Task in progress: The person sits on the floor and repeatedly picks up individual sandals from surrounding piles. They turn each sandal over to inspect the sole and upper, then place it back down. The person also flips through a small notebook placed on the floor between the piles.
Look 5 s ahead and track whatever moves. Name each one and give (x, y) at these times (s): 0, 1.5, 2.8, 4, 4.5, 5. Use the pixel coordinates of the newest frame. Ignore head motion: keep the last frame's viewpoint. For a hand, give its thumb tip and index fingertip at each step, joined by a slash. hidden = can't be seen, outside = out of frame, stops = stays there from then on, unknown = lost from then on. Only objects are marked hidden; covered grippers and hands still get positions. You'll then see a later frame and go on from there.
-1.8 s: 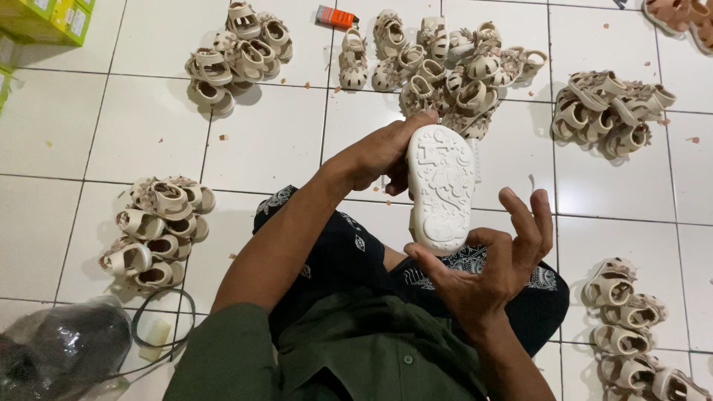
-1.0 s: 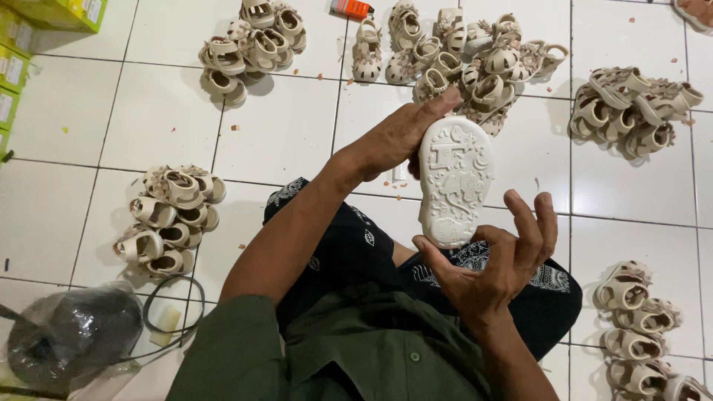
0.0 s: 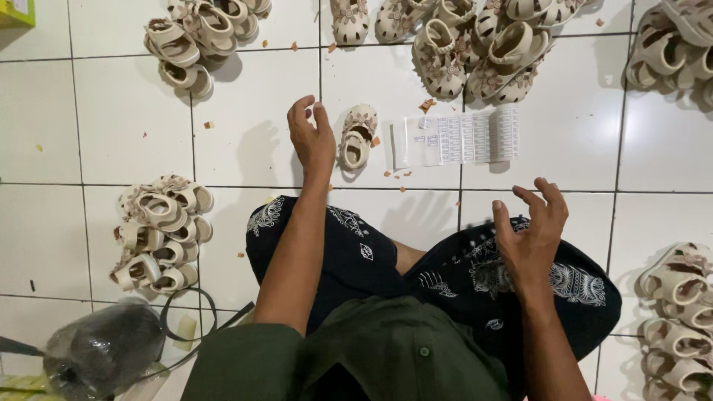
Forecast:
cream toddler sandal with flowers: (356, 138) (356, 138) (356, 138) (356, 138) (346, 131) (437, 301)
curled white sheet of sticker labels: (455, 139) (459, 146) (460, 148) (443, 149) stops
left hand: (321, 96)/(315, 90) (433, 145)/(436, 129) (433, 138)/(440, 124) (421, 150)/(398, 112) (345, 145)/(326, 115) (394, 227)/(427, 245)
right hand: (497, 206)/(516, 191) (465, 158)/(475, 146) (444, 135)/(449, 125) (465, 141)/(467, 141) (463, 157)/(471, 144) (459, 224)/(467, 197)

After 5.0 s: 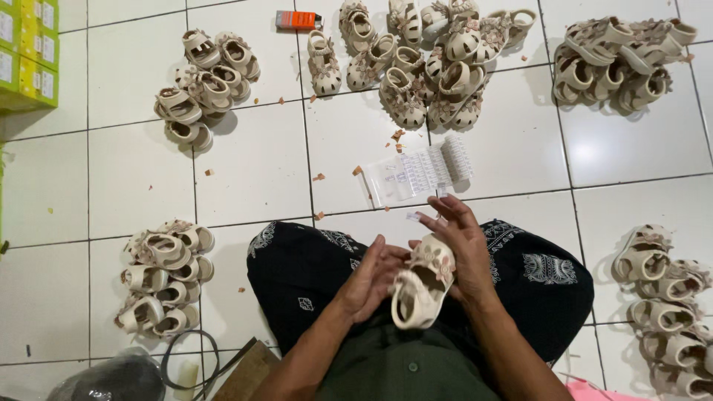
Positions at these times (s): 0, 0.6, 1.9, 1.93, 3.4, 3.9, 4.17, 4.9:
cream toddler sandal with flowers: (423, 283) (410, 249) (418, 247) (418, 247) (403, 245) (700, 262) outside hidden
left hand: (381, 235)/(414, 252) (383, 210)/(432, 216) (386, 218)/(430, 215) (386, 217)/(430, 214) (373, 216)/(411, 212) (378, 213)/(397, 216) (361, 217)/(374, 218) (359, 125)/(338, 115)
right hand: (437, 224)/(441, 201) (472, 252)/(451, 249) (442, 267)/(446, 251) (442, 267)/(446, 252) (395, 287)/(413, 259) (636, 258)/(646, 262) (706, 307)/outside (465, 213)/(470, 198)

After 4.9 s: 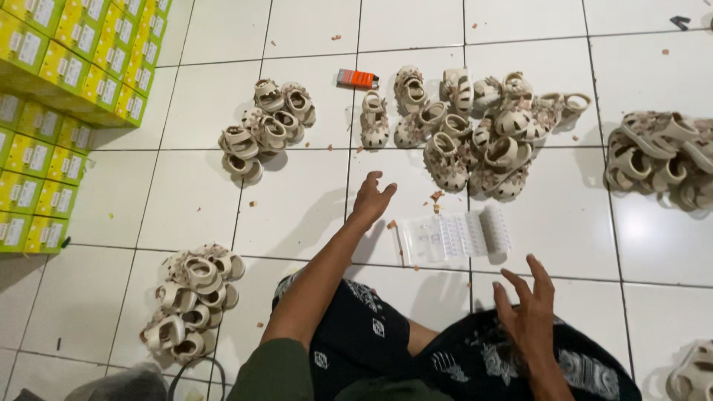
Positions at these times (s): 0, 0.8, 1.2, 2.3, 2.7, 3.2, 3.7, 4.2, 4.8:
cream toddler sandal with flowers: (374, 120) (393, 173) (430, 296) (383, 235) (375, 228) stops
curled white sheet of sticker labels: (451, 237) (451, 237) (451, 237) (451, 237) (454, 235) (524, 273) (465, 302) (481, 264) (475, 243)
left hand: (400, 181)/(381, 168) (354, 152)/(382, 170) (402, 217)/(415, 271) (368, 196)/(378, 208) (384, 203)/(361, 190) (447, 254)/(458, 248) (461, 282)/(474, 273) (475, 262)/(485, 257) (370, 233)/(349, 213)
right hand: (498, 286)/(505, 271) (489, 267)/(511, 237) (462, 332)/(488, 305) (491, 249)/(522, 237) (492, 233)/(512, 220) (594, 294)/(607, 279) (493, 324)/(505, 309) (489, 293)/(494, 292) (545, 308)/(556, 302)

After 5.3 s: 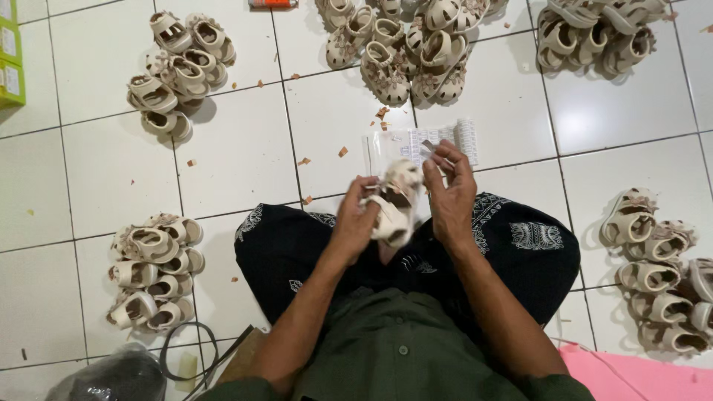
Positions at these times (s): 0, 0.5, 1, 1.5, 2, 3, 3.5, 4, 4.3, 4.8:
cream toddler sandal with flowers: (396, 203) (407, 221) (406, 207) (408, 194) (403, 191) (404, 206) (388, 192) (390, 200) (411, 193) (636, 18)
left hand: (382, 203)/(380, 181) (390, 203)/(425, 206) (368, 183)/(424, 186) (369, 181)/(425, 179) (366, 180)/(420, 177) (369, 194)/(420, 188) (352, 178)/(408, 175) (364, 195)/(401, 186) (381, 197)/(404, 193) (377, 198)/(398, 205)
right hand: (428, 165)/(434, 152) (462, 184)/(450, 180) (429, 236)/(431, 216) (423, 215)/(426, 201) (423, 217)/(422, 203) (386, 256)/(419, 229) (417, 277)/(429, 240) (375, 247)/(396, 222) (415, 221)/(422, 211) (611, 35)/(622, 27)

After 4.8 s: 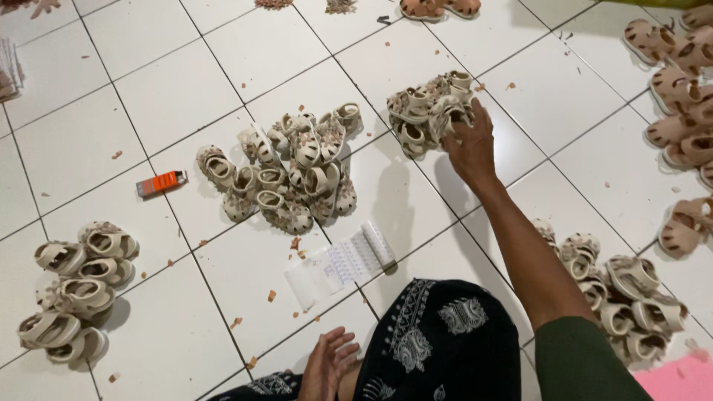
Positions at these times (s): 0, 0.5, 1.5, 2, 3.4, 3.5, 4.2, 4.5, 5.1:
cream toddler sandal with flowers: (304, 143) (304, 143) (304, 143) (314, 145) (345, 340) (345, 339) (270, 388) (274, 390) (274, 366)
left hand: (321, 326)/(346, 319) (324, 334)/(348, 328) (316, 282)/(286, 268) (306, 276)/(280, 264) outside/(310, 346) outside/(312, 347) outside/(270, 334) outside/(292, 350) (219, 374)/(282, 323)
right hand: (439, 129)/(444, 119) (436, 117)/(439, 106) (331, 202)/(335, 173) (306, 153)/(318, 129) (360, 301)/(357, 286) (361, 302)/(358, 288) (371, 324)/(342, 279) (399, 294)/(360, 276) (372, 291)/(367, 263)

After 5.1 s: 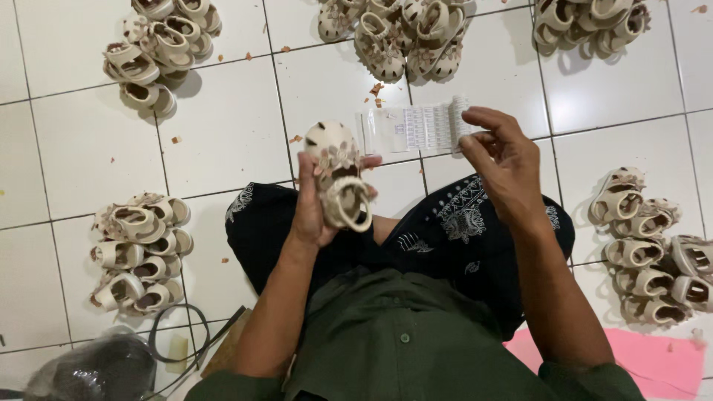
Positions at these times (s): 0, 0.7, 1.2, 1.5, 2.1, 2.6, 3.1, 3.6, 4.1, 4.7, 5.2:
cream toddler sandal with flowers: (338, 176) (315, 115) (307, 133) (307, 133) (307, 133) (307, 133) (307, 133) (307, 133) (307, 133) (377, 146) (410, 208)
curled white sheet of sticker labels: (414, 128) (414, 128) (414, 128) (444, 126) (443, 123) (410, 150) (425, 137) (424, 143) (464, 121) stops
left hand: (296, 153)/(356, 143) (330, 103)/(304, 76) (391, 136)/(374, 95) (394, 137)/(386, 125) (408, 142)/(401, 137) (394, 170)/(391, 149) (414, 167)/(406, 144) (433, 150)/(424, 132) (379, 139)/(345, 116) (381, 175)/(358, 141) (382, 177)/(428, 183)
right hand: (465, 143)/(467, 118) (433, 151)/(435, 144) (424, 149)/(431, 140) (427, 147)/(434, 138) (441, 148)/(449, 137) (431, 159)/(440, 148) (432, 166)/(443, 155) (427, 177)/(435, 168) (475, 172)/(477, 157) (433, 139)/(456, 107) (471, 159)/(450, 149)

